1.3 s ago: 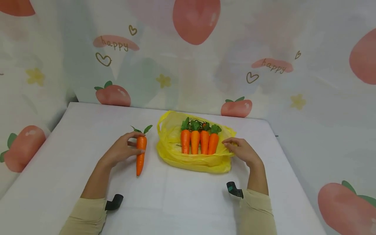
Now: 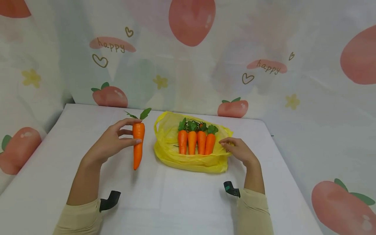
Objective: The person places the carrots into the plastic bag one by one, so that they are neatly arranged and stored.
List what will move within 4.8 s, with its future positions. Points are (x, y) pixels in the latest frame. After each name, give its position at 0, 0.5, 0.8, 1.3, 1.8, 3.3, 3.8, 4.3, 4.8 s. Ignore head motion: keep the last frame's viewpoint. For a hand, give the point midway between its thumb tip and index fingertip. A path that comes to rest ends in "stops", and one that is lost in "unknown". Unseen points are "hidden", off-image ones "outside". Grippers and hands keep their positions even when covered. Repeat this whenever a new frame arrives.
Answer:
orange carrot with green leaves: (138, 143) (149, 143) (158, 142) (172, 145) (177, 146) (176, 142) stops
left hand: (149, 132) (160, 131) (169, 132) (185, 135) (189, 135) (186, 133) stops

